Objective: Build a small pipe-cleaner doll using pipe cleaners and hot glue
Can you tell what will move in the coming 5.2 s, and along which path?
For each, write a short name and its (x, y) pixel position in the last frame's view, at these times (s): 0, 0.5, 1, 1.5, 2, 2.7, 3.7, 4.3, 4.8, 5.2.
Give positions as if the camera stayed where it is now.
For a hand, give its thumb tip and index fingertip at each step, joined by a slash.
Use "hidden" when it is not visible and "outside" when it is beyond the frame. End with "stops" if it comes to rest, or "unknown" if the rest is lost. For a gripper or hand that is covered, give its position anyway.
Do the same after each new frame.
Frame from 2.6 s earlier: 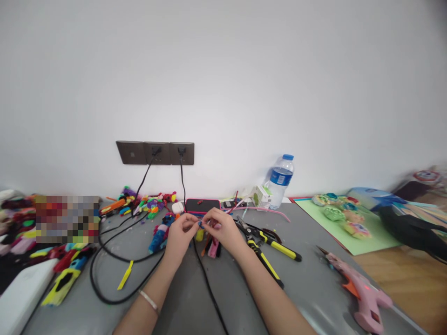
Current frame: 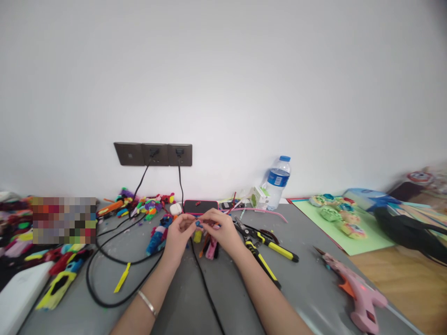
yellow and pink pipe-cleaner doll body: (198, 236) (198, 236) (197, 235) (197, 227) (199, 221) (198, 220) (201, 221) (203, 221) (204, 224) (203, 225)
small pink pipe-cleaner coil: hidden hidden (207, 215) (208, 212) (208, 212) (208, 211) (206, 213) (207, 212) (208, 212) (215, 235)
left hand: (200, 222)/(195, 221) (198, 221)/(196, 220) (197, 232)/(200, 229) (199, 228)/(199, 221) (203, 223)/(200, 218) (198, 219)/(197, 214) (204, 223)/(204, 219) (205, 224)/(206, 219) stops
right hand: (201, 223)/(197, 221) (204, 222)/(198, 220) (211, 217)/(204, 212) (210, 214)/(208, 210) (209, 212)/(207, 210) (210, 211)/(208, 209) (208, 214)/(206, 211) (210, 211)/(203, 213) (210, 211)/(209, 208) (221, 246)/(219, 246)

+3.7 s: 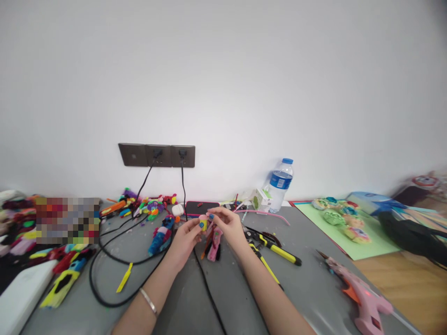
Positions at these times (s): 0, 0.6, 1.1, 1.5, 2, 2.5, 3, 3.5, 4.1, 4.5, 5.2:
pink hot glue gun: (362, 291) (362, 291) (362, 291) (362, 291) (362, 291) (360, 289) (325, 270) (254, 263) (262, 266) stops
yellow and pink pipe-cleaner doll body: (203, 222) (206, 223) (207, 225) (205, 226) (212, 231) (218, 235) (215, 237) (213, 234) (206, 226) (207, 228) (211, 235)
small pink pipe-cleaner coil: (208, 214) (210, 213) (211, 213) (217, 236) (227, 270) stops
left hand: (206, 225)/(206, 220) (207, 225)/(208, 220) (208, 227)/(208, 222) (207, 228)/(206, 222) (214, 234)/(214, 228) (218, 243)/(218, 232) (218, 242)/(214, 232) (215, 240)/(214, 232) (209, 233)/(209, 225) (210, 235)/(207, 230) (216, 242)/(210, 235)
right hand: (210, 215)/(208, 212) (213, 212)/(206, 214) (212, 212)/(212, 209) (223, 248)/(221, 247) (313, 269)/(305, 273) (344, 292)/(364, 325) (302, 276)/(297, 273) (250, 287)/(235, 282) (255, 283)/(241, 281) (255, 282)/(241, 277) (254, 282)/(237, 275)

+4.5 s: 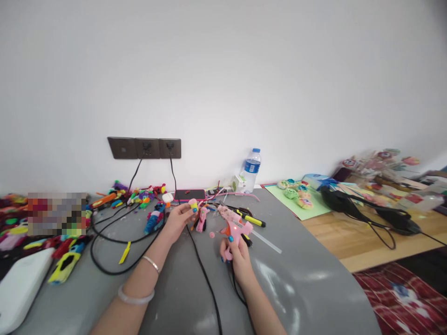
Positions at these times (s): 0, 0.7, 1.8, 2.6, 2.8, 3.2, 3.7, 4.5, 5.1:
pink hot glue gun: (235, 223) (235, 224) (224, 228) (224, 228) (224, 228) (223, 230) (223, 229) (226, 227) (299, 231)
right hand: (231, 236)/(222, 237) (230, 236)/(219, 236) (220, 242)/(212, 245) (220, 241)/(214, 248) (219, 242)/(212, 247) (218, 244)/(212, 249) (219, 242)/(213, 249) (221, 239)/(211, 239) (301, 230)/(293, 241)

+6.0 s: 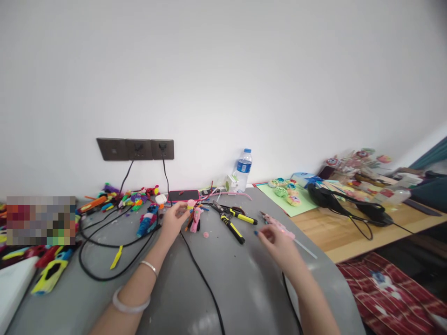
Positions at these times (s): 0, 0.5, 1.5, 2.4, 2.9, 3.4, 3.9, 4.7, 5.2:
small pink pipe-cleaner coil: (206, 234) (205, 234) (195, 199) stops
right hand: (256, 233)/(259, 236) (209, 236)/(204, 238) (198, 196)/(198, 197) stops

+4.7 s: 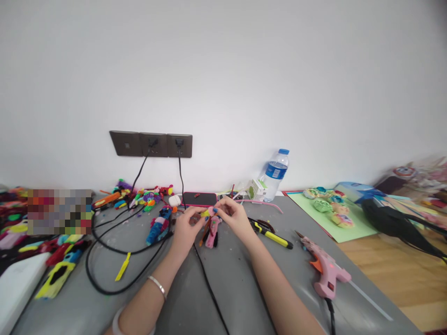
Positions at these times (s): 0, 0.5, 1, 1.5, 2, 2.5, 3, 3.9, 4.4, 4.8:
yellow and pink pipe-cleaner doll body: (207, 213) (207, 212) (206, 212) (206, 212) (206, 213) (199, 205) (196, 205) (202, 208) stops
small pink pipe-cleaner coil: (212, 209) (211, 209) (212, 209) (211, 209) (211, 209) (200, 199) (194, 198) (202, 202) stops
left hand: (204, 217)/(208, 211) (203, 217)/(207, 211) (203, 216)/(207, 211) (202, 216)/(206, 210) (203, 216)/(206, 211) (201, 211)/(198, 207) (198, 209)/(195, 206) (203, 213)/(201, 209) stops
right hand: (215, 208)/(215, 210) (215, 207)/(216, 209) (215, 208)/(215, 208) (214, 209)/(214, 209) (216, 209)/(214, 209) (221, 202)/(218, 201) (240, 196)/(241, 187) (235, 195)/(233, 198) stops

